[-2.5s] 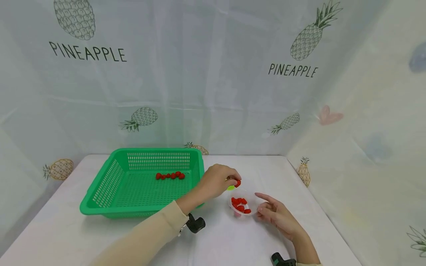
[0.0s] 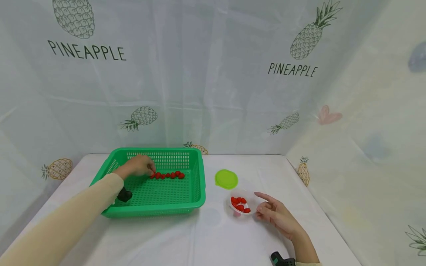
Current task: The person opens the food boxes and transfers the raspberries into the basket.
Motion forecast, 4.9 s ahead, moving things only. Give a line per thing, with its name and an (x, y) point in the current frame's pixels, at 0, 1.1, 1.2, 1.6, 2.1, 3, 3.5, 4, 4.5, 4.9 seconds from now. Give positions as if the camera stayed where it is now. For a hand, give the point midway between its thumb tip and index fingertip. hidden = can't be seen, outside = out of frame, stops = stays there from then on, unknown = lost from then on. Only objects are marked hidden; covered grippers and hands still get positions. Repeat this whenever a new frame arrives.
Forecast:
red raspberry: (240, 208) (240, 208) (240, 208) (240, 208) (240, 208) (240, 208) (241, 206) (241, 207) (244, 194) (229, 176)
left hand: (151, 175) (176, 167) (186, 169) (220, 184) (239, 197) (244, 208) (243, 210) (243, 208) (246, 196) (230, 178)

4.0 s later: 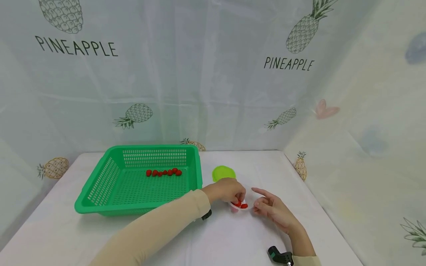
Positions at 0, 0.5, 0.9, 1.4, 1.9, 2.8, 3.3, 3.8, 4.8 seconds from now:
red raspberry: (238, 203) (241, 191) (225, 173) (181, 155) (151, 161) (142, 171) stops
left hand: (240, 205) (243, 192) (227, 175) (181, 158) (150, 163) (141, 172) (140, 174) (144, 169) (221, 175)

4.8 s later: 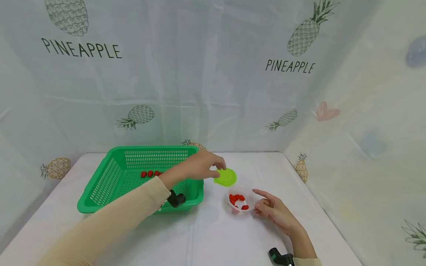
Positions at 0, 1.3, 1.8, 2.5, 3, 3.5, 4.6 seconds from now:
red raspberry: (242, 198) (242, 198) (242, 198) (241, 199) (241, 201) (242, 200) (206, 169)
left hand: (222, 176) (245, 204) (246, 203) (243, 203) (243, 203) (245, 203) (206, 172)

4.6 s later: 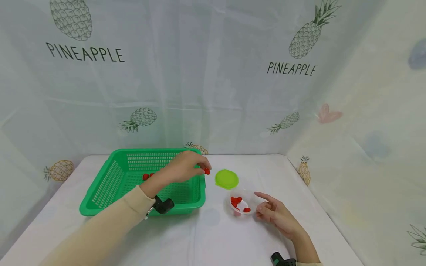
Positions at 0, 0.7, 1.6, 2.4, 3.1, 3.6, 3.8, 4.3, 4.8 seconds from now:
red raspberry: (207, 171) (179, 172) (177, 180) stops
left hand: (208, 175) (178, 174) (177, 182) (205, 176) (240, 198) (243, 203) stops

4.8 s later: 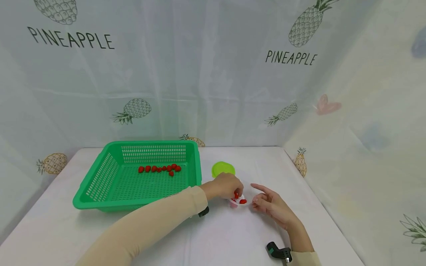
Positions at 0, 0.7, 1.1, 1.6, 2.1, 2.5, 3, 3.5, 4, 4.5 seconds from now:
red raspberry: (236, 195) (236, 195) (239, 188) (227, 172) (184, 152) (170, 158) (166, 169) (165, 173) stops
left hand: (238, 199) (239, 201) (243, 194) (229, 176) (184, 157) (170, 163) (165, 173) (164, 177) (167, 171) (186, 164)

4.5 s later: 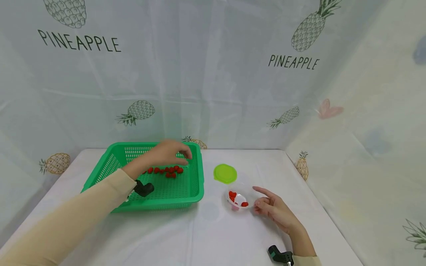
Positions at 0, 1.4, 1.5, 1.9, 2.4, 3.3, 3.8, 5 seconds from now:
red raspberry: (244, 204) (244, 204) (244, 204) (244, 204) (245, 203) (245, 200) (244, 196) (211, 161)
left hand: (189, 165) (243, 199) (243, 199) (245, 202) (247, 205) (247, 204) (245, 199) (212, 165)

